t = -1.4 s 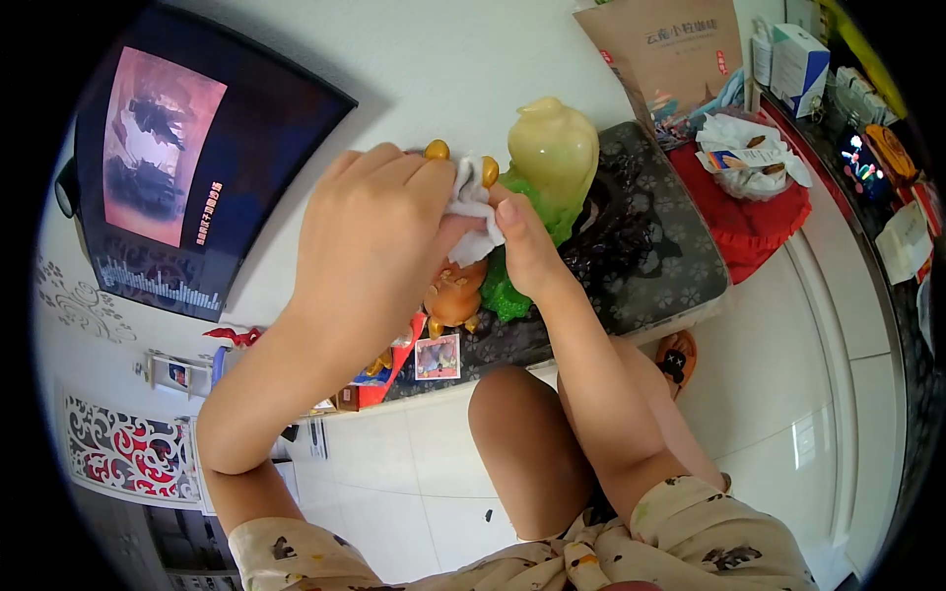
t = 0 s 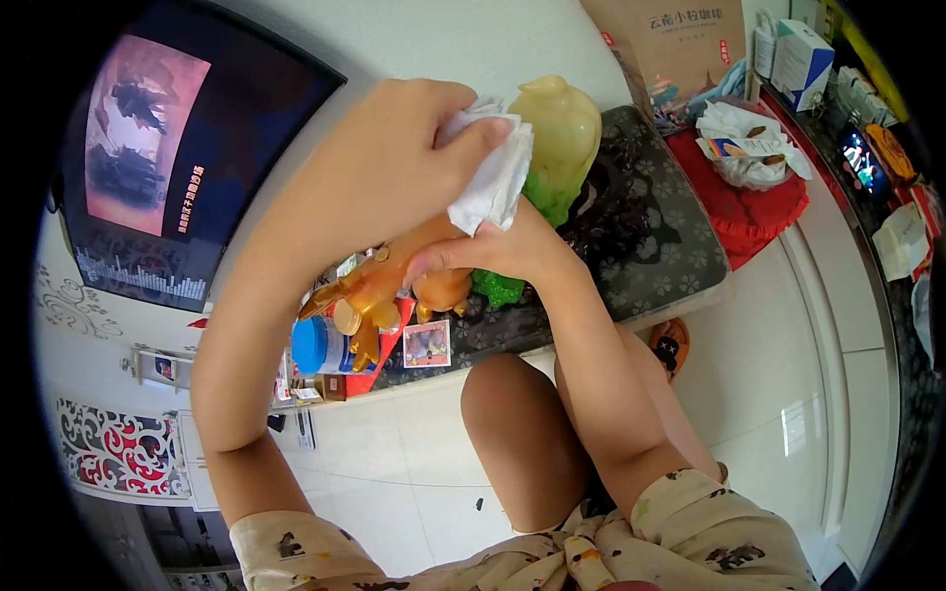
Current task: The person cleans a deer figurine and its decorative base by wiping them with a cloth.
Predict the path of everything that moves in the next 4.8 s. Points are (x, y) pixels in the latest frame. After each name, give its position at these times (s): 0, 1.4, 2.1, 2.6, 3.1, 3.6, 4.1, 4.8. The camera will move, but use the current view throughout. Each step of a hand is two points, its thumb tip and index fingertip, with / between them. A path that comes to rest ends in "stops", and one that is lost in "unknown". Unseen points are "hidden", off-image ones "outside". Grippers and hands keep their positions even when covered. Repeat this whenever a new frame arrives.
orange deer figurine on green cabbage base: (495, 251) (429, 234) (457, 176) (453, 177) (453, 161) (455, 153) (451, 158) (450, 168)
white wiping cloth: (494, 170) (366, 266) (372, 257) (387, 237) (398, 210) (370, 249) (435, 263) (509, 267)
left hand: (499, 130)/(444, 145) (340, 270)/(363, 268) (344, 263)/(368, 248) (357, 242)/(373, 213) (368, 213)/(383, 187) (349, 271)/(363, 251) (409, 266)/(432, 257) (508, 279)/(500, 268)
right hand: (413, 282)/(412, 197) (401, 158)/(405, 173) (466, 48)/(451, 49) (503, 46)/(490, 38) (500, 13)/(465, 13) (470, 21)/(459, 15) (474, 29)/(460, 24) (465, 34)/(453, 23)

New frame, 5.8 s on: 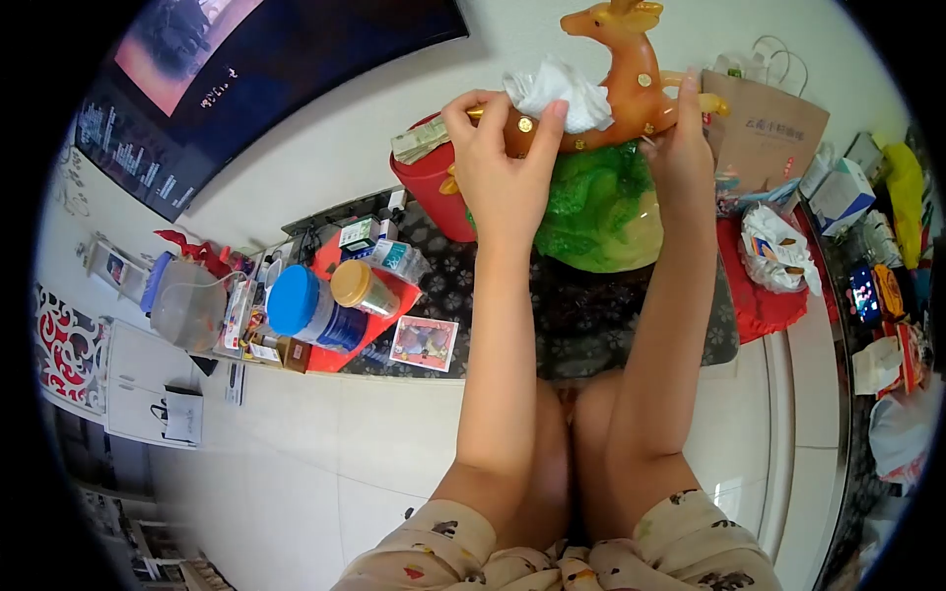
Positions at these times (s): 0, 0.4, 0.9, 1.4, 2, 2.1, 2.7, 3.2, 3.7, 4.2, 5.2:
orange deer figurine on green cabbage base: (606, 155) (604, 160) (625, 153) (600, 156) (591, 151) (593, 153) (608, 155) (606, 149) (606, 154) (613, 156) (616, 168)
white wiping cloth: (562, 93) (560, 96) (543, 87) (556, 97) (735, 133) (758, 176) (681, 241) (661, 263) (638, 268) (664, 255) (707, 226)
right hand: (676, 81)/(661, 75) (663, 93)/(670, 87) (565, 107)/(573, 68) (574, 107)/(575, 72) (746, 142)/(747, 130) (776, 184)/(774, 173) (683, 240)/(694, 234) (659, 252)/(670, 244) (638, 255)/(650, 253) (677, 255)/(685, 244) (715, 241)/(719, 229)

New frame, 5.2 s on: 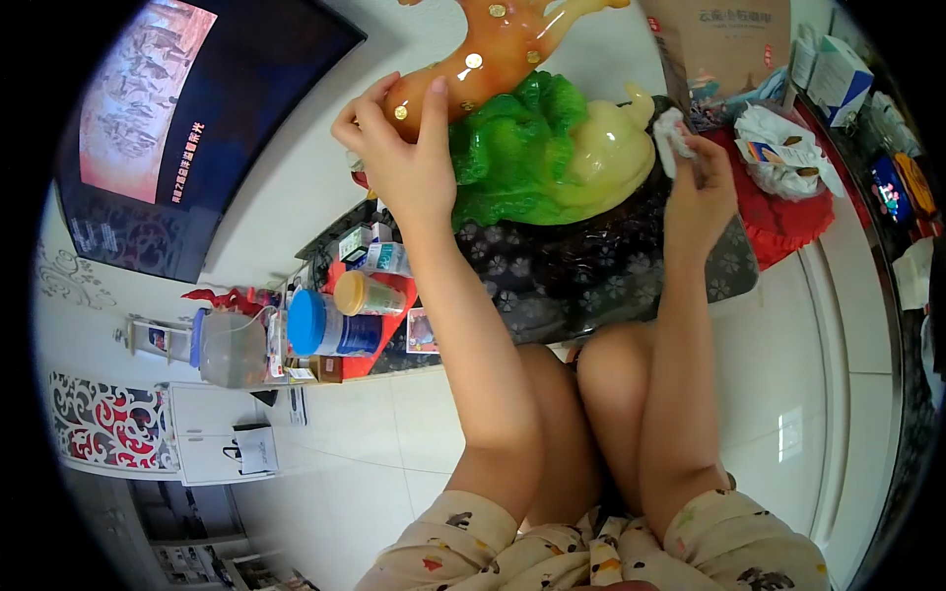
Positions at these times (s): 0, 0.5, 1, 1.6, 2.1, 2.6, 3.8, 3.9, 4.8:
orange deer figurine on green cabbage base: (517, 111) (518, 108) (514, 111) (514, 110) (513, 110) (512, 111) (510, 114) (508, 113) (494, 121)
white wiping cloth: (670, 140) (653, 196) (654, 173) (675, 179) (645, 182) (583, 199) (585, 204) (622, 189) (598, 201)
left hand: (442, 83)/(396, 80) (439, 81)/(397, 80) (436, 82)/(396, 79) (435, 82)/(397, 80) (435, 83)/(396, 80) (435, 82)/(395, 78) (431, 86)/(395, 81) (430, 86)/(396, 84) (449, 120)/(392, 101)
right hand: (684, 155)/(685, 140) (670, 200)/(662, 187) (672, 179)/(669, 167) (690, 180)/(691, 168) (658, 187)/(657, 173) (593, 211)/(589, 199) (592, 196)/(598, 188) (632, 180)/(639, 171) (607, 191)/(615, 183)

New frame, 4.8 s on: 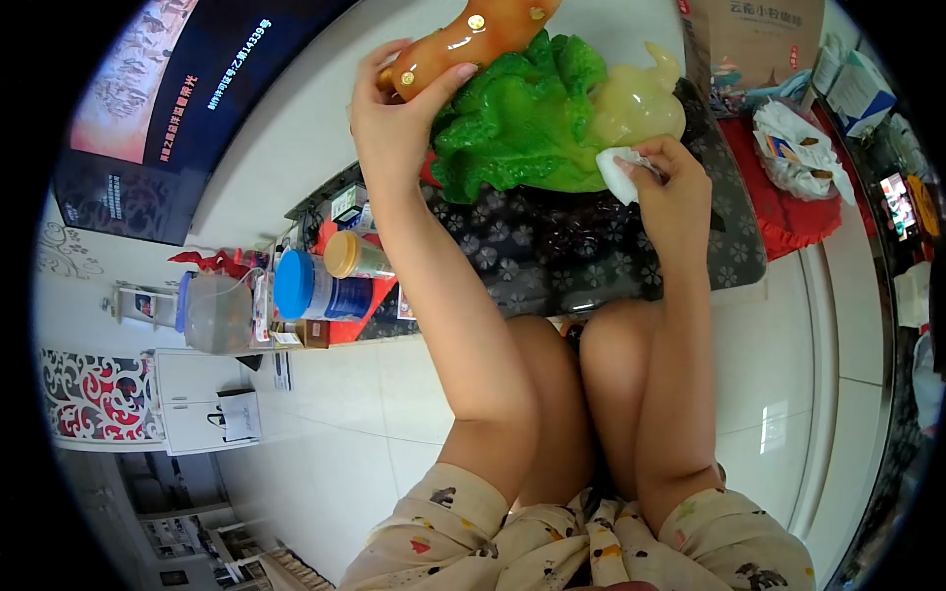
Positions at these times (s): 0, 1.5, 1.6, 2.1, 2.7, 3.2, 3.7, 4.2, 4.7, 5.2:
orange deer figurine on green cabbage base: (517, 77) (550, 75) (547, 76) (545, 77) (550, 76) (548, 72) (540, 66) (524, 68) (529, 71) (546, 70)
white wiping cloth: (619, 173) (620, 178) (652, 159) (619, 151) (727, 136) (689, 140) (677, 164) (675, 137) (716, 150) (678, 160)
left hand: (469, 71)/(406, 48) (524, 53)/(415, 24) (521, 56)/(409, 28) (526, 50)/(410, 25) (527, 50)/(412, 24) (517, 48)/(408, 25) (510, 41)/(399, 23) (490, 41)/(398, 40) (489, 52)/(394, 44) (515, 47)/(404, 28)
right hand: (629, 163)/(638, 155) (633, 170)/(636, 159) (668, 157)/(674, 141) (640, 143)/(634, 124) (741, 135)/(749, 131) (697, 141)/(702, 133) (693, 157)/(700, 152) (678, 147)/(678, 134) (731, 152)/(736, 143) (692, 155)/(698, 151)

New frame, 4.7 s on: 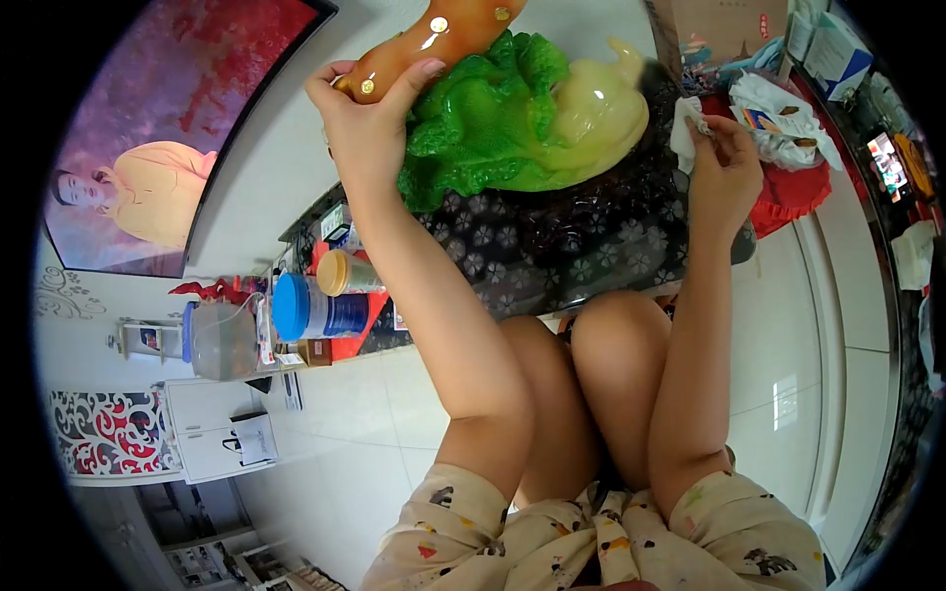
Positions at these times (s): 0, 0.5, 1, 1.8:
white wiping cloth: (686, 130) (648, 145) (670, 132) (685, 113)
left hand: (438, 64)/(350, 68) (461, 56)/(355, 53) stops
right hand: (701, 130)/(705, 120) (661, 138)/(668, 134) (677, 124)/(684, 123) (702, 119)/(709, 109)

